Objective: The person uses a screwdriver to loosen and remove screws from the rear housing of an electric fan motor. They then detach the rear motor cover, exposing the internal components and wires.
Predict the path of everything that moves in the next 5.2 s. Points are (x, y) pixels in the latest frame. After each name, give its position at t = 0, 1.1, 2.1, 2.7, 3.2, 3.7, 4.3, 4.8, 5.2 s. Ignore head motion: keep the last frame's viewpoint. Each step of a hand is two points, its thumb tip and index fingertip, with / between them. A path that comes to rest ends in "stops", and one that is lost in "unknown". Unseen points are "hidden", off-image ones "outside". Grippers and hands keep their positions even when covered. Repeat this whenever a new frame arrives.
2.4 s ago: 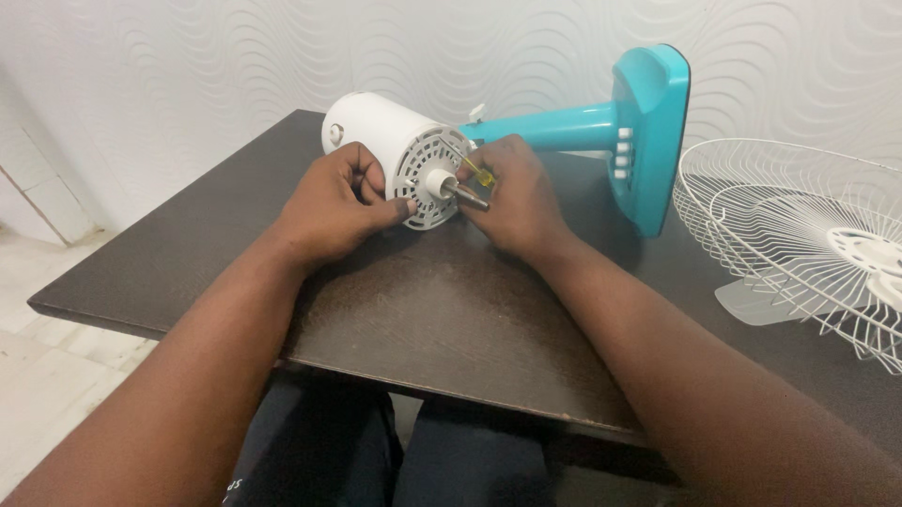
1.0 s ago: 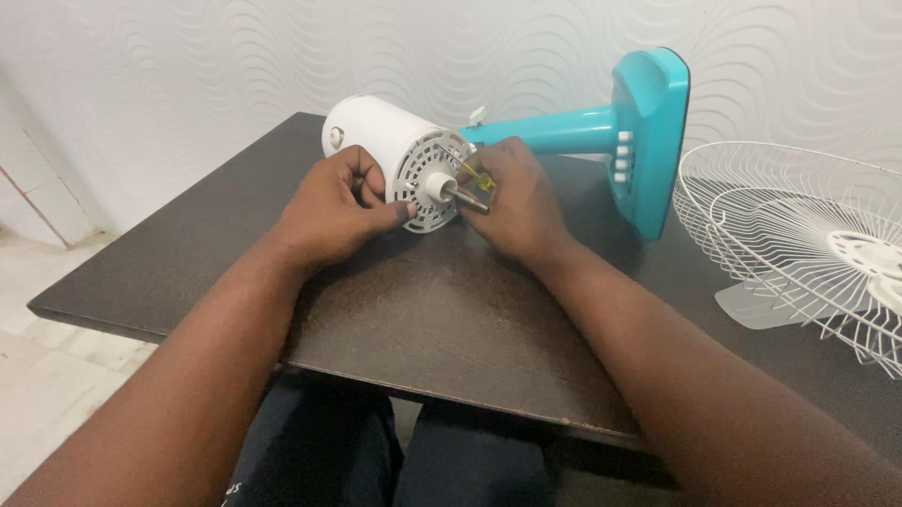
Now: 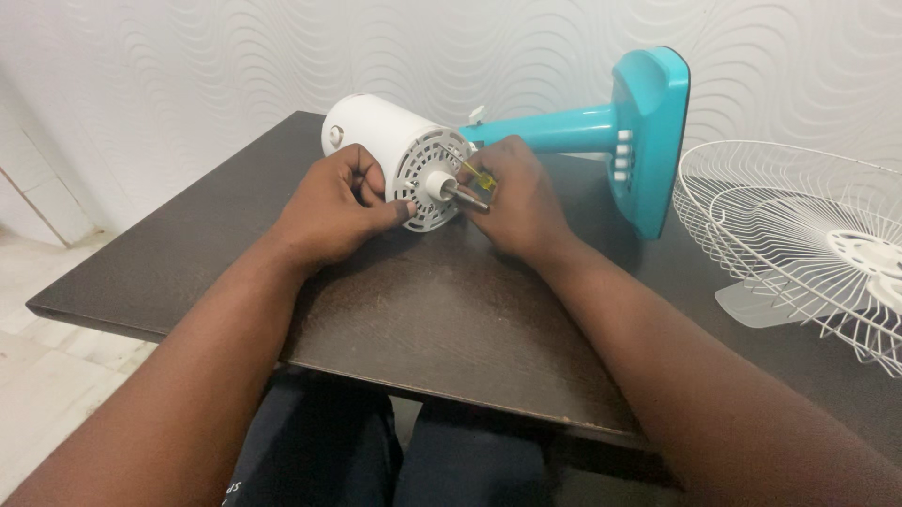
yellow-handled screwdriver: (476, 175) (476, 174) (476, 179) (476, 177) (491, 176) (508, 152) (493, 155) (473, 173) (469, 168)
left hand: (407, 211)/(380, 195) (408, 212)/(379, 194) (408, 212)/(379, 194) (407, 211)/(380, 193) (393, 202)/(364, 178) (395, 180)/(359, 158) (436, 182)/(435, 175) (315, 169)/(298, 176) (319, 204)/(306, 206)
right hand: (453, 197)/(465, 175) (455, 200)/(467, 174) (458, 199)/(470, 170) (454, 195)/(472, 171) (478, 194)/(486, 183) (462, 171)/(467, 162) (454, 172)/(450, 169) (442, 188)/(445, 189) (447, 178)/(451, 195)

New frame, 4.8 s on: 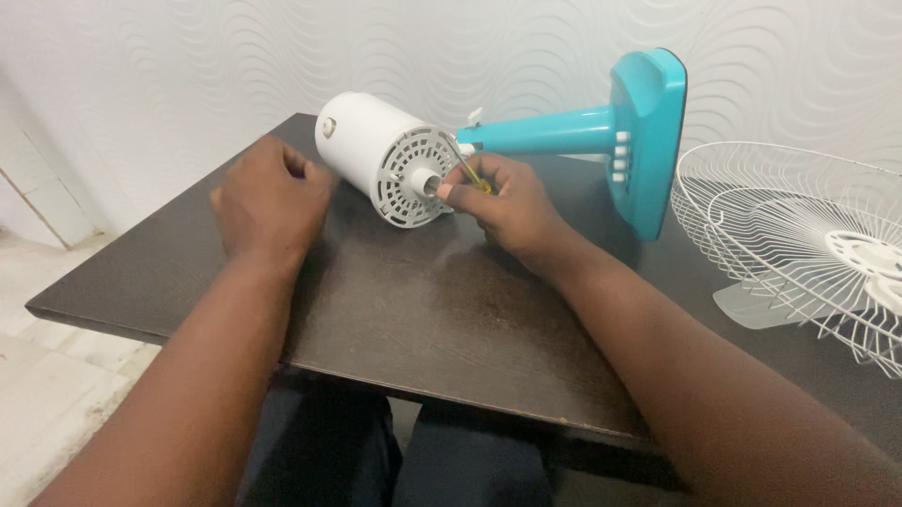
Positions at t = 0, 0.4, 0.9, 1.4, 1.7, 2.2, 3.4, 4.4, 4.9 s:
white fan motor on teal stand: (386, 146) (386, 146) (390, 144) (378, 140) (377, 137) (399, 133) stops
yellow-handled screwdriver: (474, 176) (469, 172) (464, 171) (463, 171) (462, 169) (465, 162) (445, 187) (461, 194) (448, 188)
small silver screw: (393, 179) (393, 179) (393, 179) (393, 179) (393, 179) (393, 179) (393, 179) (416, 177) (414, 180)
left hand: (316, 171)/(299, 177) (319, 206)/(306, 208) (397, 181)/(356, 176) (389, 187)/(351, 187) (394, 186)/(360, 192) (413, 181)/(383, 192) (406, 181)/(390, 196) stops
right hand: (442, 191)/(446, 192) (448, 181)/(451, 198) (471, 176)/(465, 180) (472, 176)/(467, 178) (470, 177)/(466, 178) (467, 173)/(469, 170) (454, 192)/(461, 188) (446, 185)/(471, 199) (443, 198)/(468, 195)

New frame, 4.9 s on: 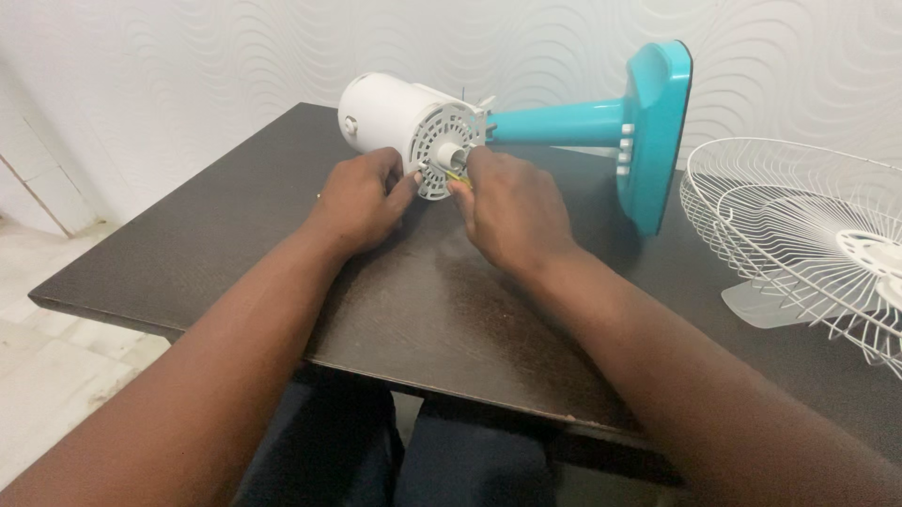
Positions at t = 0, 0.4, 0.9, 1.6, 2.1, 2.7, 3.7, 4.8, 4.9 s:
left hand: (416, 177)/(396, 188) (419, 175)/(398, 189) (418, 174)/(399, 186) (417, 174)/(396, 186) (419, 175)/(397, 187) (418, 174)/(398, 181) (415, 166)/(396, 153) stops
right hand: (451, 187)/(476, 185) (448, 179)/(479, 170) (454, 179)/(467, 160) (457, 161)/(465, 136) (457, 167)/(465, 131) (459, 182)/(463, 129) (457, 180)/(457, 137) (459, 183)/(460, 134) (454, 176)/(461, 130)

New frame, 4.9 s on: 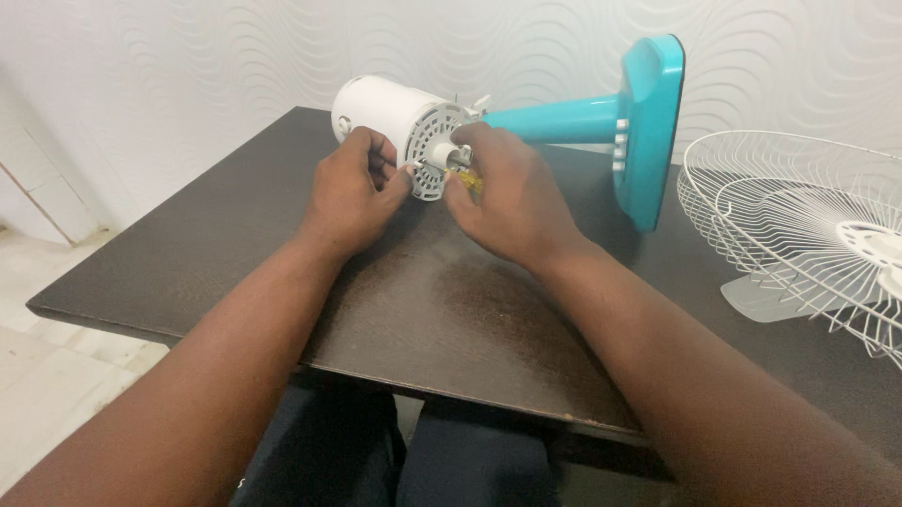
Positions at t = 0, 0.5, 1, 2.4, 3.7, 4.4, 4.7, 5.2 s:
yellow-handled screwdriver: (461, 176) (462, 178) (463, 176) (465, 177) (458, 175) (466, 180) (471, 176) (453, 217)
left hand: (408, 170)/(391, 158) (408, 172)/(391, 159) (408, 172)/(391, 160) (407, 171)/(384, 139) (410, 183)/(423, 154) (408, 178)/(414, 146) (406, 171)/(385, 121) (409, 174)/(390, 148)
right hand: (449, 177)/(455, 131) (452, 182)/(461, 129) (448, 174)/(462, 122) (458, 177)/(464, 136) (453, 172)/(459, 130) (452, 172)/(460, 137) (445, 173)/(459, 142) (448, 228)/(461, 216)

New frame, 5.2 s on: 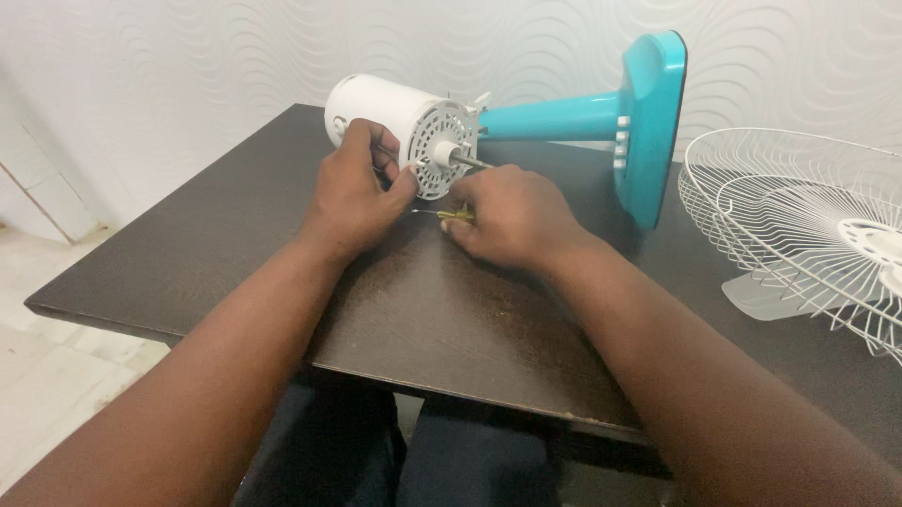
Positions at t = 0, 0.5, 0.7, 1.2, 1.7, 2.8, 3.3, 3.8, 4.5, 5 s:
yellow-handled screwdriver: (454, 215) (463, 232) (463, 232) (463, 232) (463, 232) (463, 232) (454, 210) (480, 168) (472, 197) (468, 203)
left hand: (410, 173)/(390, 147) (414, 177)/(394, 166) stops
right hand: (448, 226)/(462, 214) (448, 177)/(463, 170) (444, 173)/(455, 159) (431, 175)/(443, 163) (433, 173)/(441, 159) (437, 177)/(455, 163) (464, 224)/(479, 213) (469, 168)/(490, 162) (463, 181)/(474, 212) (451, 200)/(460, 203)

